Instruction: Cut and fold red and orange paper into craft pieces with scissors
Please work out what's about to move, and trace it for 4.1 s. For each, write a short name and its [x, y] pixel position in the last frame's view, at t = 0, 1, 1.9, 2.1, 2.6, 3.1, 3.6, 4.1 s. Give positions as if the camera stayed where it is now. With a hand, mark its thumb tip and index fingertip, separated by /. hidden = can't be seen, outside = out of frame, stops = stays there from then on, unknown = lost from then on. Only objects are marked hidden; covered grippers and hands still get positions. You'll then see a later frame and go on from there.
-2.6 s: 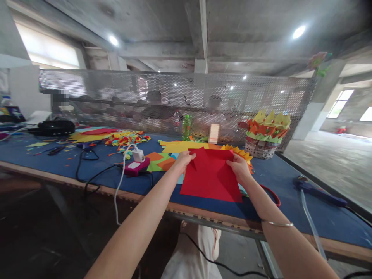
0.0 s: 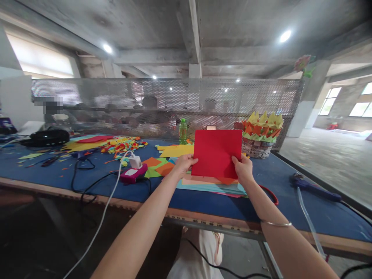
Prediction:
left hand: [201, 159]/[199, 159] [197, 154]/[199, 156] stops

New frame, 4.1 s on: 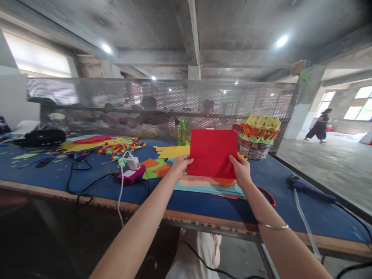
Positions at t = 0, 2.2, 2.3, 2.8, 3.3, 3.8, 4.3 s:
large red paper sheet: [213, 153] [217, 145] [218, 150] [213, 156] [214, 153] stops
left hand: [194, 155]/[196, 156] [187, 150]/[188, 150] [184, 149]/[185, 148] [189, 153]/[190, 153] [193, 154]/[194, 155] [193, 154]/[194, 154] [191, 153]/[192, 153]
right hand: [229, 156]/[229, 154] [221, 161]/[222, 158] [224, 159]/[223, 157] [228, 158]/[227, 158] [228, 158]/[227, 158] [227, 157]/[226, 158] [229, 155]/[228, 157]

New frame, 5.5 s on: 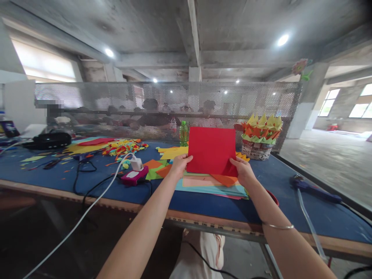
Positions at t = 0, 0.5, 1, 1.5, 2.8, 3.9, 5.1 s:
large red paper sheet: [212, 150] [210, 151] [211, 151] [211, 159] [217, 150] [212, 152] [218, 183]

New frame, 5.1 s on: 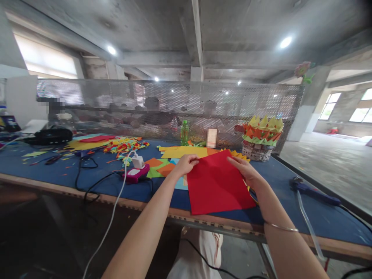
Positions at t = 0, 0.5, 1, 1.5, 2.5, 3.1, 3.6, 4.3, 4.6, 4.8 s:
large red paper sheet: [219, 183] [224, 151] [218, 146] [210, 149] [213, 157] [220, 177] [214, 175] [210, 175] stops
small red paper square: hidden [191, 155] [193, 158] [194, 161] [200, 172] [207, 189] [201, 187] stops
left hand: [198, 163]/[199, 162] [190, 150]/[191, 150] unknown
right hand: [227, 159]/[226, 159] [239, 156]/[241, 155] [230, 155]/[234, 153] [217, 163]/[220, 164] [215, 171]/[215, 183] [215, 193]/[209, 190] [211, 195]/[204, 194] [210, 199]/[204, 196] stops

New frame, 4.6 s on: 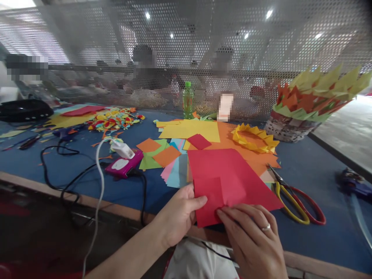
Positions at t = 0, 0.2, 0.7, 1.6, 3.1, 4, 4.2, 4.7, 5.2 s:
large red paper sheet: [226, 181] [225, 180] [226, 180] [224, 185] [201, 200] [204, 186] [207, 183] [211, 187] [209, 186]
small red paper square: [209, 200] [209, 200] [209, 202] [208, 210] [237, 241] [236, 213] [232, 205] [228, 204] [227, 203]
left hand: [218, 198]/[219, 181] [219, 197]/[220, 181] [218, 199]/[219, 182] [208, 188]/[211, 173] [221, 255]/[231, 226] [205, 209]/[212, 219] [212, 195]/[211, 205] [211, 193]/[210, 196] [210, 194]/[208, 192]
right hand: [229, 223]/[218, 213] [230, 222]/[218, 212] [231, 225]/[219, 215] [233, 233]/[220, 224] [260, 243]/[245, 233] [254, 222]/[250, 217] [252, 217]/[250, 204] [251, 215]/[248, 192] [249, 215]/[247, 192]

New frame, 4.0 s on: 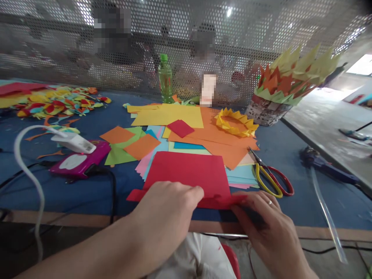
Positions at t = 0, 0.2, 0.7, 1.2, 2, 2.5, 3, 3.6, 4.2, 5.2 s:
large red paper sheet: [187, 177] [191, 174] [194, 177] [193, 176] [190, 176] [194, 197] [182, 208] [193, 214] [195, 220] [192, 217]
small red paper square: [221, 201] [217, 192] [213, 192] [212, 191] [216, 191] [221, 240] [306, 180] [218, 172] [224, 186] [223, 206]
left hand: [188, 203]/[196, 210] [196, 186]/[195, 196] [195, 183]/[194, 186] [194, 184]/[192, 183] [178, 199]/[188, 193] unknown
right hand: [238, 206]/[235, 201] [236, 201]/[234, 189] [235, 199]/[232, 178] [233, 199]/[231, 177] [237, 202]/[239, 180] [259, 242]/[244, 231] [296, 212]/[290, 191] [232, 176]/[228, 182] [243, 187]/[230, 173] [247, 215]/[240, 207]

